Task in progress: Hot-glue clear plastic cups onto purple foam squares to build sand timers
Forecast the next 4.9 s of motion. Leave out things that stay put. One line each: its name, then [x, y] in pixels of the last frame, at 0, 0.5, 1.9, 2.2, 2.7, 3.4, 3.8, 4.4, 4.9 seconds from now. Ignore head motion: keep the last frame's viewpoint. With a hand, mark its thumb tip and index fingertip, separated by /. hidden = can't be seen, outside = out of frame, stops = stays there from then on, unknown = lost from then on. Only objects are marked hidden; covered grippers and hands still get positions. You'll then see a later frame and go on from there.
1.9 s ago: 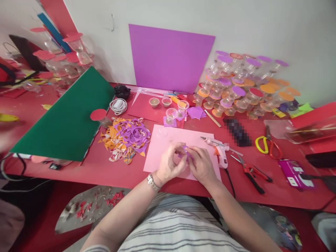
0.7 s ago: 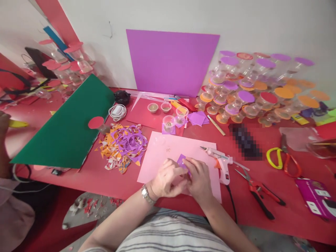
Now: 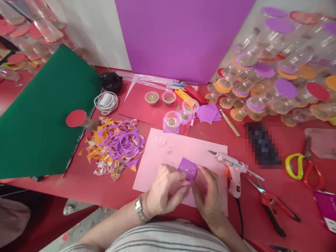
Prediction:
purple foam square with clear cup attached: [187, 170] [190, 171] [183, 169] [183, 169] [183, 169] [183, 169] [185, 168] [185, 167] [181, 167]
left hand: [185, 188]/[187, 177] [197, 186]/[191, 162] [182, 172]/[180, 136] [169, 154]/[158, 153] [170, 155]/[164, 149] [173, 158]/[175, 144] [189, 183]/[187, 158] [180, 171]/[181, 158] [168, 165]/[170, 163]
right hand: [193, 181]/[199, 165] [214, 171]/[228, 152] [208, 163]/[217, 147] [216, 153]/[228, 173] [209, 154]/[220, 173] [204, 153]/[207, 154] [208, 153]/[210, 152] [204, 167]/[201, 163] [187, 171]/[179, 165]

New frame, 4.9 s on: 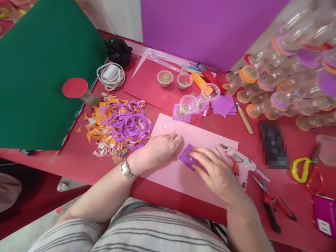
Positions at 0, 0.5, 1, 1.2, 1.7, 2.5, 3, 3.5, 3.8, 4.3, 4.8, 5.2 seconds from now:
left hand: [174, 154]/[177, 152] [174, 159]/[177, 149] [183, 148]/[186, 141] [183, 141]/[185, 136] [186, 139]/[182, 138] [182, 137]/[177, 140] [186, 141]/[176, 144] [184, 141]/[176, 145] [184, 140]/[174, 144] [183, 142]/[178, 143] [182, 148]/[181, 146] [181, 154]/[182, 147]
right hand: [194, 162]/[187, 155] [194, 160]/[196, 145] [207, 145]/[209, 131] [207, 140]/[207, 132] [208, 140]/[205, 138] [206, 143]/[202, 143] [208, 142]/[206, 138] [207, 142]/[203, 139] [206, 143]/[203, 140] [205, 143]/[201, 138] [210, 141]/[206, 139] [207, 155]/[201, 146]

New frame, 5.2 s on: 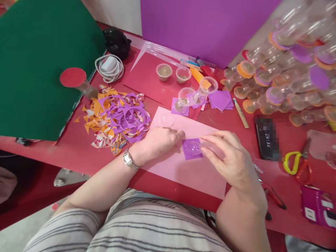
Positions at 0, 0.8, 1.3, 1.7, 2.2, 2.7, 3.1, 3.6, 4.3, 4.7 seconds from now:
left hand: [179, 146]/[180, 140] [175, 152]/[176, 143] [175, 151]/[177, 144] stops
right hand: [203, 145]/[198, 137] [197, 156]/[191, 148] [195, 156]/[193, 151] [196, 156]/[193, 147] [194, 153]/[194, 146] [198, 154]/[192, 150] [197, 153]/[192, 149] [195, 155]/[191, 147] [194, 154]/[191, 148] [194, 152]/[193, 146]

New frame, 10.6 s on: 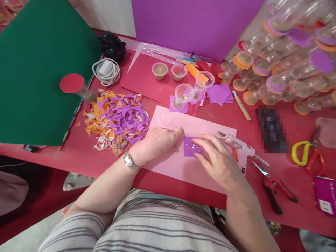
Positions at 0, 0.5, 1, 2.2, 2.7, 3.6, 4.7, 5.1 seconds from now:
purple foam square with clear cup attached: [193, 146] [191, 148] [205, 128] [184, 123] [146, 90] [157, 95] stops
clear plastic cup: [165, 119] [165, 119] [165, 119] [165, 119] [165, 119] [165, 119] [195, 137] [200, 134]
left hand: [173, 143]/[176, 136] [173, 144]/[176, 137] [196, 148]/[188, 112] [190, 133]/[183, 102] [150, 92]/[142, 75] [155, 93]/[149, 77] [204, 148]/[201, 131] [154, 103]/[152, 90]
right hand: [196, 149]/[191, 142] [195, 150]/[190, 142] [206, 135]/[214, 115] [202, 144]/[207, 114] [196, 139]/[199, 123] [195, 139]/[195, 125] [198, 141]/[191, 121] [202, 135]/[196, 120]

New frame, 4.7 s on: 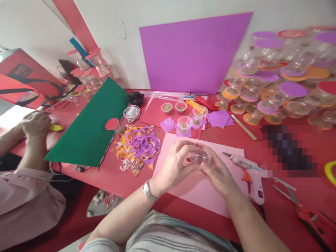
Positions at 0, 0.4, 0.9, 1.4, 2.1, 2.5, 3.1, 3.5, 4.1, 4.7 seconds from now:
purple foam square with clear cup attached: [168, 125] [168, 125] [169, 125] [192, 162] [189, 161] [190, 166] [190, 166] [190, 166] [190, 166] [191, 163]
clear plastic cup: [198, 157] [204, 154] [207, 152] [216, 151] [206, 160] [192, 170] [183, 156] [177, 150] stops
pink hot glue gun: [251, 171] [251, 171] [251, 171] [251, 171] [251, 171] [251, 171] [251, 171] [251, 171] [252, 171] [272, 168]
left hand: [205, 167]/[201, 152] [166, 131]/[164, 122] [168, 128]/[168, 121] [188, 166]/[193, 153] [196, 173]/[192, 153] [192, 193]/[194, 159] [185, 168]/[186, 146] [176, 157]/[177, 140] [172, 155]/[171, 140] [192, 173]/[188, 155]
right hand: [200, 160]/[195, 144] [204, 155]/[200, 142] [204, 157]/[203, 143] [212, 154]/[214, 139] [199, 164]/[204, 147] [194, 179]/[190, 155] [231, 190]/[237, 172] [261, 188]/[266, 183] [251, 187]/[256, 183] [269, 186]/[269, 184]

